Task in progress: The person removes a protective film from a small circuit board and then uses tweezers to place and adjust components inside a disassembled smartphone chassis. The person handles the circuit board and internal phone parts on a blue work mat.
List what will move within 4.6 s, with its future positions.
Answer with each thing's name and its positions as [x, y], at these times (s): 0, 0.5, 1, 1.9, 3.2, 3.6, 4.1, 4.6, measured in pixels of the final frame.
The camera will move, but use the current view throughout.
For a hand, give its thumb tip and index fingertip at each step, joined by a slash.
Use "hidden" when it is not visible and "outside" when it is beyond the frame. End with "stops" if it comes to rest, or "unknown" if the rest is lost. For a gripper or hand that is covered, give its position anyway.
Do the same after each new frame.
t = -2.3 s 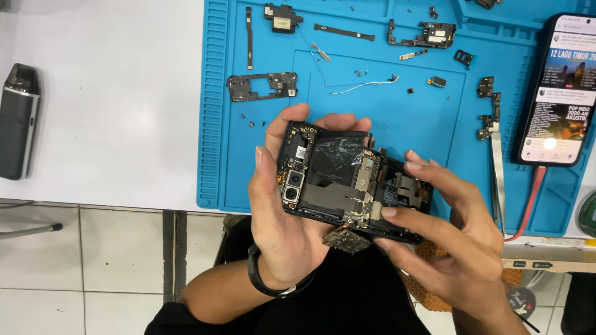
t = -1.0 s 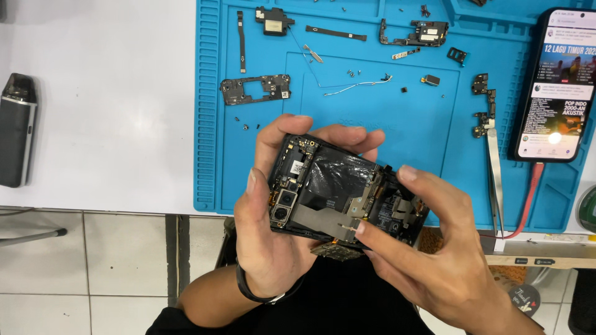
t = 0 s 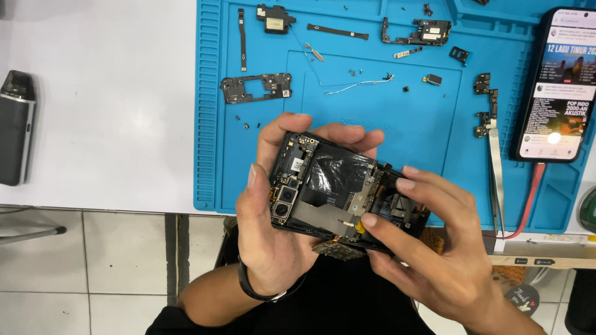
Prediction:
open smartphone chassis: [348, 194] [350, 197] [363, 180] [369, 168] stops
small circuit board: [339, 250] [340, 251] [352, 236] [363, 223] stops
wide dark flex cable: hidden hidden outside outside outside outside outside [426, 204]
left hand: [254, 169]/[309, 128] [261, 175]/[310, 133] [288, 158]/[317, 117] [319, 222]/[297, 105] [351, 186]/[346, 146] [310, 161]/[300, 143] [308, 159]/[296, 140] [413, 226]/[410, 156]
right hand: [371, 245]/[370, 216] [373, 247]/[371, 216] [378, 233]/[411, 180] [395, 214]/[415, 178] [536, 43]/[538, 34] outside outside [429, 224]/[434, 195]

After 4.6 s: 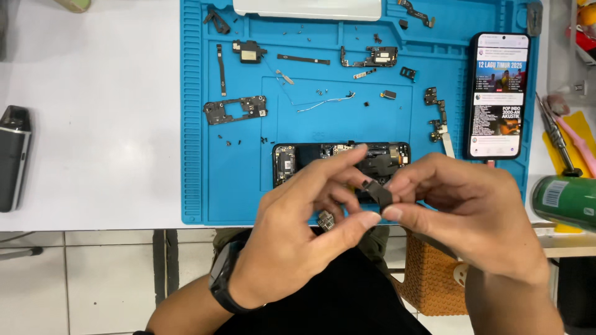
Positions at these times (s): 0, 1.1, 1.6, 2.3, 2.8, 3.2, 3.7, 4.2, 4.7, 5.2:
wide dark flex cable: [377, 194] [391, 198] [383, 190] [389, 185] [388, 191] [391, 193] [380, 189] [366, 189] [364, 186] [370, 187]
narrow dark flex cable: hidden [329, 237] hidden hidden hidden hidden hidden hidden hidden [341, 230]
left hand: [370, 214]/[362, 156] [323, 230]/[345, 193] [334, 262]/[343, 189] [336, 276]/[343, 196] [323, 244]/[340, 198] [329, 237]/[343, 201] [337, 239]/[356, 195] [336, 235]/[354, 197] [323, 250]/[348, 202] [337, 228]/[347, 204]
right hand: [390, 216]/[391, 190] [412, 208]/[412, 194] [396, 203]/[397, 188] [403, 197]/[412, 182] [403, 201]/[413, 188] [405, 203]/[415, 191] [395, 202]/[405, 190] [380, 202]/[384, 193] stops

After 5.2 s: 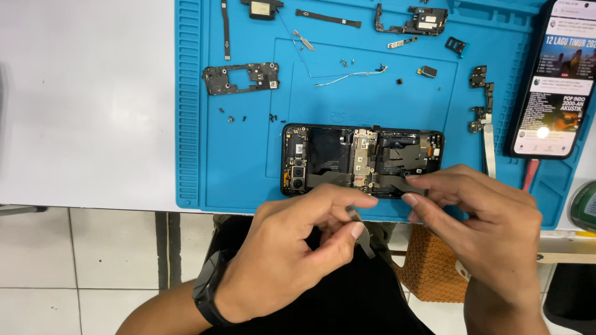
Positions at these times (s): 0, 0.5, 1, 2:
wide dark flex cable: [399, 183] [402, 184] [415, 198] [399, 232]
narrow dark flex cable: [361, 233] [359, 216] [371, 220] [402, 265]
left hand: [356, 230]/[372, 202] [355, 218]/[358, 199] [365, 220]/[364, 211] [402, 250]/[391, 262]
right hand: [408, 196]/[413, 188] [409, 198]/[416, 187] [431, 215]/[438, 196] [408, 234]/[409, 215]

